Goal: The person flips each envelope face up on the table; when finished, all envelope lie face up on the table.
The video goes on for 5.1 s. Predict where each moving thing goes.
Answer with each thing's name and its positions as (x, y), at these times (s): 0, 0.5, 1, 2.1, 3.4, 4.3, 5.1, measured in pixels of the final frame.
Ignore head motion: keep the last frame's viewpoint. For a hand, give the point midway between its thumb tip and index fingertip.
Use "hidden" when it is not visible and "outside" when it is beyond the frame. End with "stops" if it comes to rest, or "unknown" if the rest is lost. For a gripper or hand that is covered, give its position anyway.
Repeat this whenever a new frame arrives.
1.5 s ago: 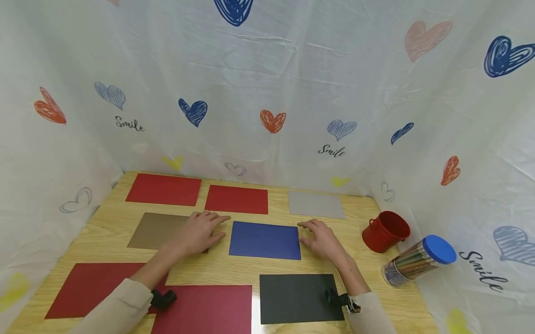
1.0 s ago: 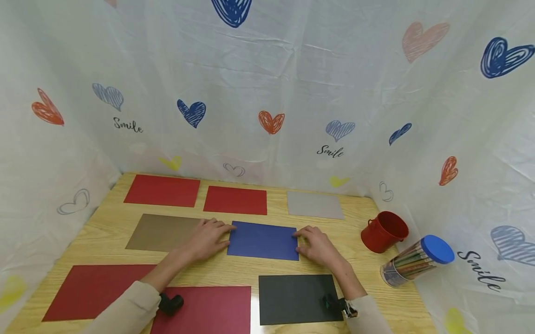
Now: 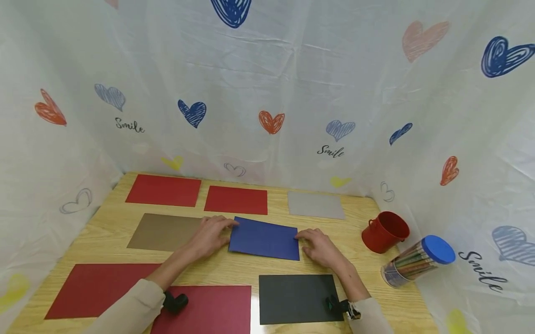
left hand: (231, 235) (230, 237) (227, 233) (222, 227) (225, 239) (214, 235) (152, 230)
right hand: (296, 245) (297, 244) (297, 234) (293, 231) (287, 241) (281, 239) (221, 241)

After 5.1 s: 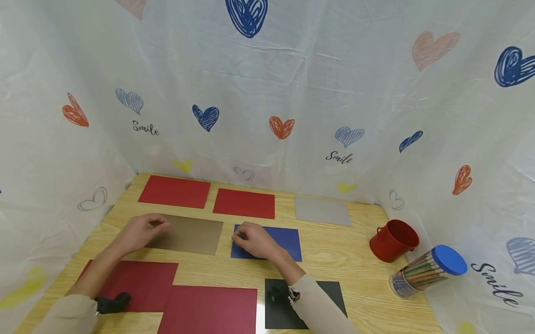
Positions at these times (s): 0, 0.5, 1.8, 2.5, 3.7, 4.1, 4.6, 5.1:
brown envelope: (181, 234) (181, 234) (180, 237) (180, 236) (177, 232) (177, 224) (182, 223) (185, 225)
left hand: (163, 229) (149, 230) (145, 227) (140, 222) (134, 222) (130, 220) (136, 223) (140, 228)
right hand: (229, 242) (218, 242) (211, 244) (211, 245) (208, 248) (211, 234) (216, 227) (218, 225)

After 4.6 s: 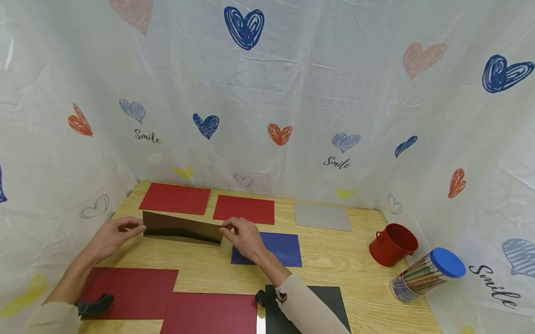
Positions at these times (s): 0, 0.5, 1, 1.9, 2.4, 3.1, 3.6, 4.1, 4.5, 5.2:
brown envelope: (182, 228) (186, 231) (186, 233) (188, 238) (187, 241) stops
left hand: (137, 229) (142, 233) (142, 233) (150, 227) (154, 234) (153, 237) (161, 227) (199, 213) (212, 211) (214, 211)
right hand: (216, 232) (218, 230) (218, 228) (218, 235) (217, 240) (218, 243) (222, 238) (250, 217) (269, 212) (271, 217)

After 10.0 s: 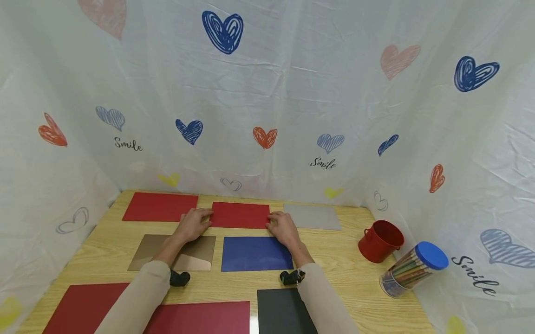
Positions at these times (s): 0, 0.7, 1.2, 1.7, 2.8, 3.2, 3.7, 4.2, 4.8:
left hand: (208, 219) (204, 212) (183, 210) (141, 210) (125, 217) (123, 217) (118, 213) (119, 205) (115, 204)
right hand: (263, 222) (260, 215) (240, 213) (207, 213) (187, 219) (188, 217) (191, 218) (192, 214) (190, 211)

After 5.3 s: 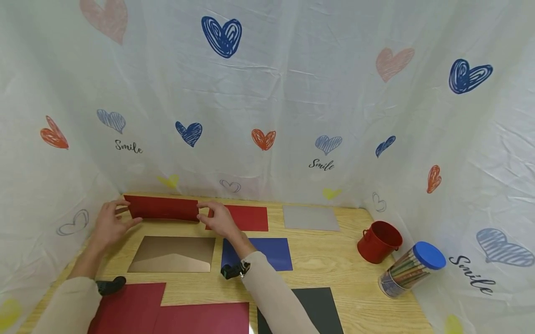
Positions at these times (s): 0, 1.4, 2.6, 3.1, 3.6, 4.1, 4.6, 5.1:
left hand: (128, 212) (130, 224) (148, 212) (194, 208) (213, 213) (252, 220) (279, 223) (283, 231)
right hand: (191, 213) (193, 225) (205, 215) (239, 211) (258, 215) (309, 222) (335, 226) (334, 228)

